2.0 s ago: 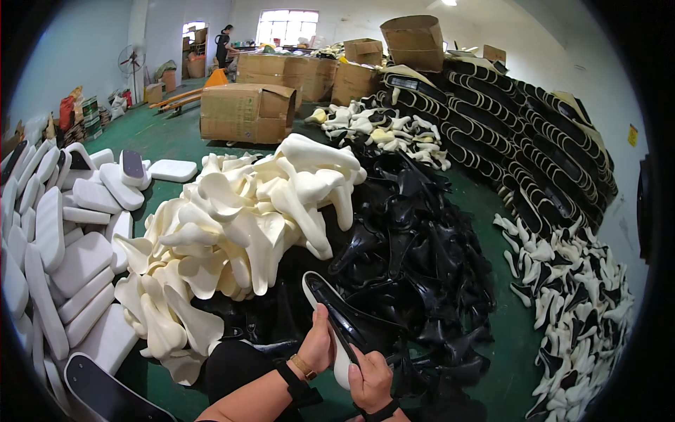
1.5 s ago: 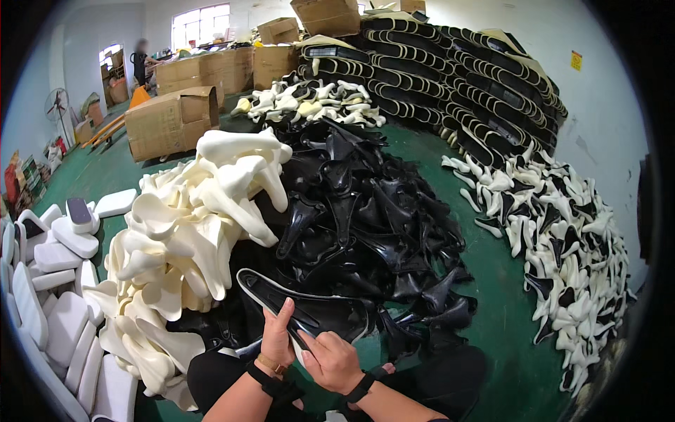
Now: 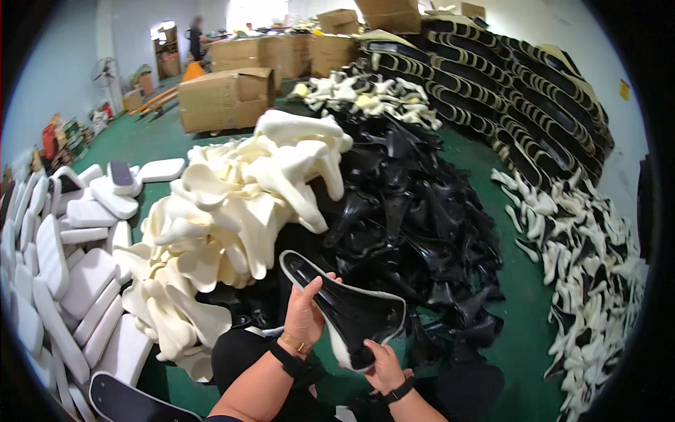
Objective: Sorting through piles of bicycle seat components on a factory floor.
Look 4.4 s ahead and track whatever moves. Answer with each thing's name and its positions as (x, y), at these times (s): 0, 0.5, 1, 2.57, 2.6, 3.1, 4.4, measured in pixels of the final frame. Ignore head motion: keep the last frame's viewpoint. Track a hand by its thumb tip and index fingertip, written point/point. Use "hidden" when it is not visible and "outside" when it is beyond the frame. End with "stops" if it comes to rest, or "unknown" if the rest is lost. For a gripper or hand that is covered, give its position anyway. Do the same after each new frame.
black saddle shell with white foam padding: (350, 313) (377, 334) hidden hidden hidden hidden hidden
white foam saddle pad: hidden hidden (234, 349) (283, 308) (283, 300) (387, 257) (334, 319)
left hand: (319, 280)/(317, 267) (317, 279)/(310, 266) (205, 304)/(207, 304) (275, 325)/(267, 305) (273, 317)/(266, 295) (372, 296)/(379, 264) (339, 286)/(345, 283)
right hand: (367, 341)/(358, 340) (405, 356)/(386, 361) (544, 299)/(542, 305) (423, 333)/(418, 328) (421, 334)/(416, 329) (414, 299)/(407, 274) (370, 335)/(375, 327)

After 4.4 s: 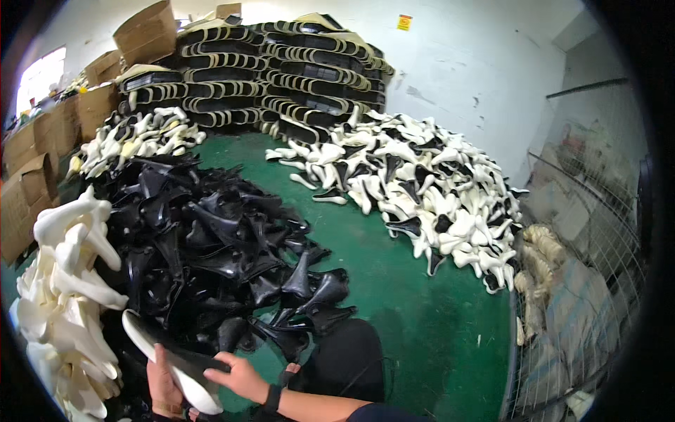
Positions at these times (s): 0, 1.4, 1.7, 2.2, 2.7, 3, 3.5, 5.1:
white foam saddle pad: (177, 375) (187, 371) (180, 368) (178, 358) (178, 362) (186, 362) (200, 372) hidden
black plastic saddle shell: (185, 359) (178, 346) (181, 347) (179, 351) (178, 358) (185, 359) (196, 363) hidden
left hand: (157, 346)/(164, 339) (150, 349)/(167, 338) (156, 349)/(159, 340) (162, 352)/(157, 341) (154, 351)/(151, 343) (160, 351)/(156, 341) (131, 343)/(122, 334) outside
right hand: (211, 370)/(212, 360) (203, 378)/(195, 365) (195, 384)/(186, 371) (189, 388)/(180, 373) (226, 345)/(221, 331) (214, 370)/(209, 373) (234, 372)/(241, 381) (299, 365)/(305, 355)

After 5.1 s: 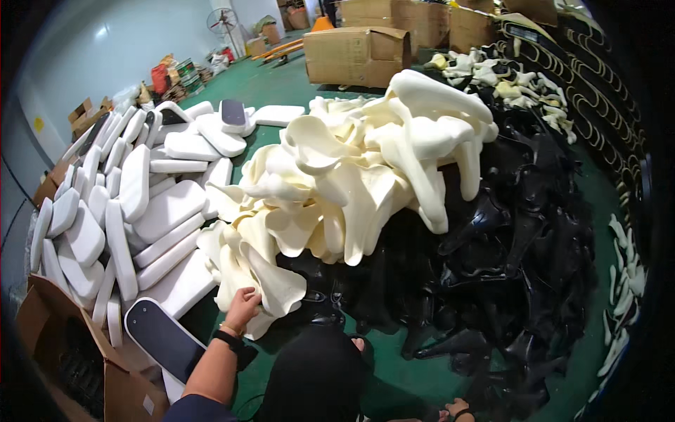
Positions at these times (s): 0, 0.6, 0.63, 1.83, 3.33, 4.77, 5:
white foam saddle pad: (275, 286) (276, 291) (273, 288) (436, 347) (423, 350) (438, 361) (439, 363)
black plastic saddle shell: hidden hidden hidden (465, 338) (455, 331) (441, 349) (445, 351)
left hand: (260, 294)/(254, 290) (260, 301)/(265, 295) (260, 295)/(267, 290) (437, 312)/(452, 310) (423, 312)/(445, 318) (421, 332)/(438, 329) (428, 331)/(432, 303)
right hand: (442, 406)/(454, 403) (497, 374)/(496, 377) (501, 376)/(498, 379) (445, 404)/(458, 389) (420, 397)/(437, 377) (441, 383)/(436, 370) (441, 385)/(436, 374)

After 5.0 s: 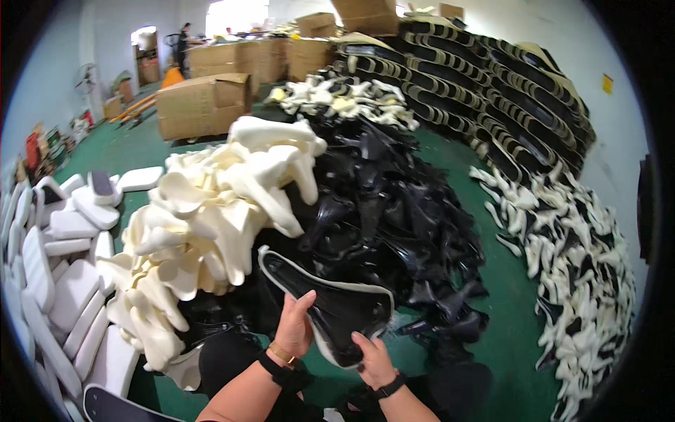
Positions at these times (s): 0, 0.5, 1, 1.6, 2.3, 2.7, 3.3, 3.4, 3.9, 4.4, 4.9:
white foam saddle pad: (333, 311) (360, 344) hidden hidden hidden hidden hidden hidden hidden hidden hidden
black plastic saddle shell: (339, 308) (368, 333) hidden hidden hidden hidden hidden hidden hidden hidden hidden
white foam saddle pad: (185, 369) (185, 369) (185, 369) (193, 368) (208, 381) (251, 382) (256, 371) (248, 377) (175, 294) (389, 338) (324, 317)
left hand: (312, 295)/(308, 278) (316, 297)/(310, 285) (308, 290)/(311, 281) (215, 363)/(211, 362) (215, 364)/(212, 362) (254, 369)/(237, 372) (263, 363)/(255, 366) (257, 369)/(245, 368) (222, 286)/(202, 259) (390, 360)/(400, 332) (341, 302)/(327, 283)
right hand: (355, 335)/(347, 331) (390, 356)/(380, 356) (579, 325)/(574, 324) (460, 311)/(456, 305) (437, 318)/(434, 315) (424, 325)/(421, 323) (420, 337)/(416, 334) (421, 339)/(417, 336) (378, 324)/(382, 301) (450, 292)/(444, 287) (432, 352)/(440, 334)

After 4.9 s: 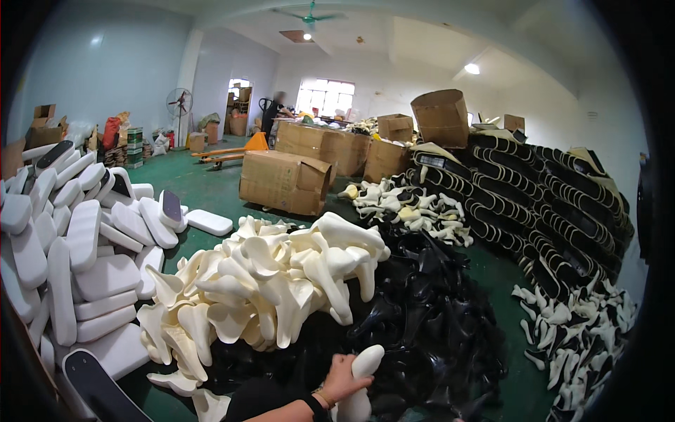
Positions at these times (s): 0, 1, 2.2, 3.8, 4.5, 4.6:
white foam saddle pad: (358, 387) (367, 389) (364, 391) (380, 388) (371, 389) (372, 391)
black plastic saddle shell: hidden (397, 407) (378, 384) (376, 390) stops
left hand: (372, 382)/(364, 365) (343, 354)/(354, 359) (344, 355)/(368, 361) (362, 392)/(365, 378) (367, 388)/(363, 369) (369, 389)/(364, 370)
right hand: outside outside/(417, 414) outside/(380, 411) (349, 419)/(355, 407) (377, 415)/(367, 419) (378, 415)/(369, 420)

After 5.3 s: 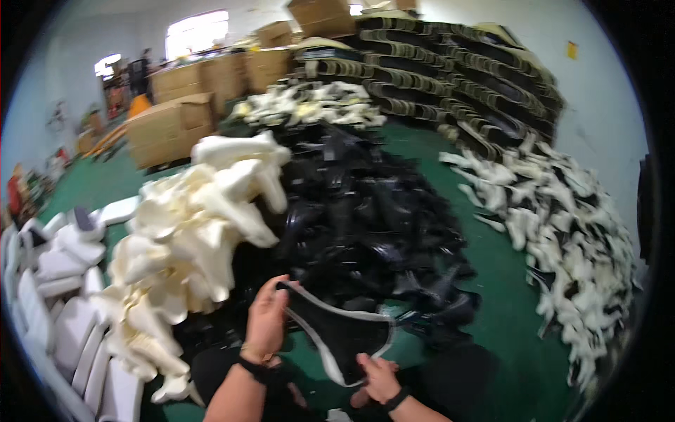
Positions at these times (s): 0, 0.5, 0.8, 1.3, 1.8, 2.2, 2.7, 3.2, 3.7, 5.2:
white foam saddle pad: (336, 338) (624, 206) hidden hidden hidden hidden hidden hidden hidden hidden
black plastic saddle shell: (342, 332) (627, 200) hidden hidden hidden hidden hidden hidden hidden hidden
white foam saddle pad: hidden hidden hidden (220, 400) (224, 407) (239, 400) (148, 306) (298, 294) (298, 275) (285, 291)
left hand: (280, 292)/(282, 278) (287, 292)/(290, 283) (209, 289)/(216, 275) (217, 414)/(220, 416) (222, 401)/(240, 400) (239, 409)/(241, 405) (131, 315)/(146, 299) (263, 291)/(288, 292) (281, 282)/(301, 281) (272, 275)/(287, 277)
right hand: (358, 357)/(357, 366) (608, 289)/(604, 282) (526, 293)/(523, 286) (403, 300)/(400, 297) (302, 330)/(300, 323) (300, 336)/(299, 326) (361, 357)/(367, 350) (307, 341)/(305, 334) (293, 323)/(292, 315) (391, 283)/(391, 276)

